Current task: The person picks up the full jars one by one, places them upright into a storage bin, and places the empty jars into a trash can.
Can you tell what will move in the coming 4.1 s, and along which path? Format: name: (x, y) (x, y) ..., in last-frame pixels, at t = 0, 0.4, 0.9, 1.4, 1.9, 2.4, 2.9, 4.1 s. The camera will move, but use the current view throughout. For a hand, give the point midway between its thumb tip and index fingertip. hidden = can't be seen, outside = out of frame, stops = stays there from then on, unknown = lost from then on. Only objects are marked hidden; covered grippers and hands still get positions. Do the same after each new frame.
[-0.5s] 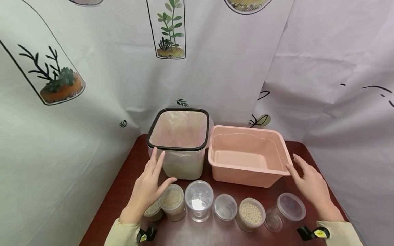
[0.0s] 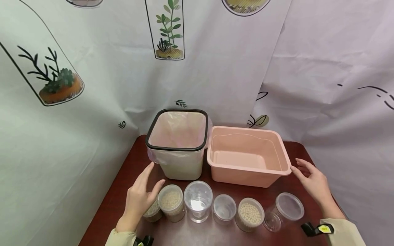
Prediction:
small clear jar of pale beans: (153, 210) (153, 210) (153, 210) (153, 210) (153, 210) (152, 202) (151, 203) (144, 196)
left hand: (153, 175) (146, 183) (146, 192) (147, 199) (149, 206) (151, 209) (152, 209) (138, 200)
right hand: (295, 165) (292, 166) (289, 168) stops

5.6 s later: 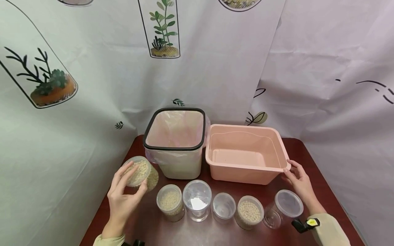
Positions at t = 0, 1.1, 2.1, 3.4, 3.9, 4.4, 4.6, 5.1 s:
small clear jar of pale beans: (142, 174) (176, 167) (201, 161) (221, 155) (226, 151) (226, 148) stops
left hand: (135, 175) (172, 169) (200, 163) (223, 156) (227, 151) (228, 144) (229, 143) (231, 146)

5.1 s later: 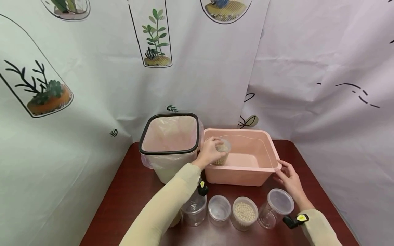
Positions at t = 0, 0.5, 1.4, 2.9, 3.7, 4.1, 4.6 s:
small clear jar of pale beans: (221, 150) (223, 154) (221, 161) (216, 162) stops
left hand: (224, 148) (223, 155) (215, 164) (221, 151) (214, 155) (206, 158) (196, 167)

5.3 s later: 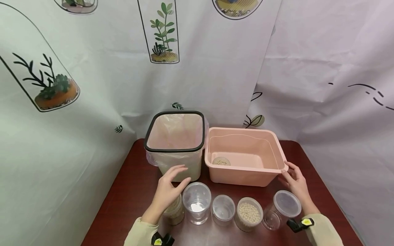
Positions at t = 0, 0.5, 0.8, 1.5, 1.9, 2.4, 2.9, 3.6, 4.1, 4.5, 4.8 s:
tall clear jar of pale grains: (174, 210) (174, 210) (174, 210) (170, 201) (172, 201) (171, 200) (168, 202) (163, 198) (169, 188) (178, 183) (187, 179)
left hand: (185, 177) (171, 184) (167, 191) (169, 207) (170, 210) (170, 208) (169, 205) (162, 197) (158, 187) (159, 179) (162, 176)

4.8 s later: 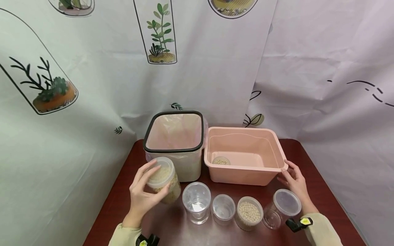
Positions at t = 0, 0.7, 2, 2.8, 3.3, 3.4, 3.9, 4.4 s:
tall clear jar of pale grains: (164, 180) (179, 173) (206, 161) (226, 154) (233, 151) (234, 150) (240, 146) (246, 144)
left hand: (160, 176) (177, 170) (208, 159) (229, 149) (237, 145) (237, 145) (245, 141) (251, 139)

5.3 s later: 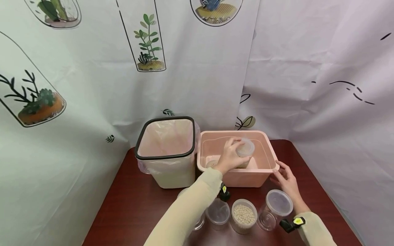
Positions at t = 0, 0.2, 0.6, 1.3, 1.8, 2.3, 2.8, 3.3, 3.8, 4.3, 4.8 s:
tall clear jar of pale grains: (244, 152) (243, 154) (239, 157) (238, 161) (236, 161) stops
left hand: (246, 151) (246, 154) (242, 158) (240, 165) (239, 162) (242, 160) (243, 163) (247, 175) (250, 198) (248, 211) (249, 222)

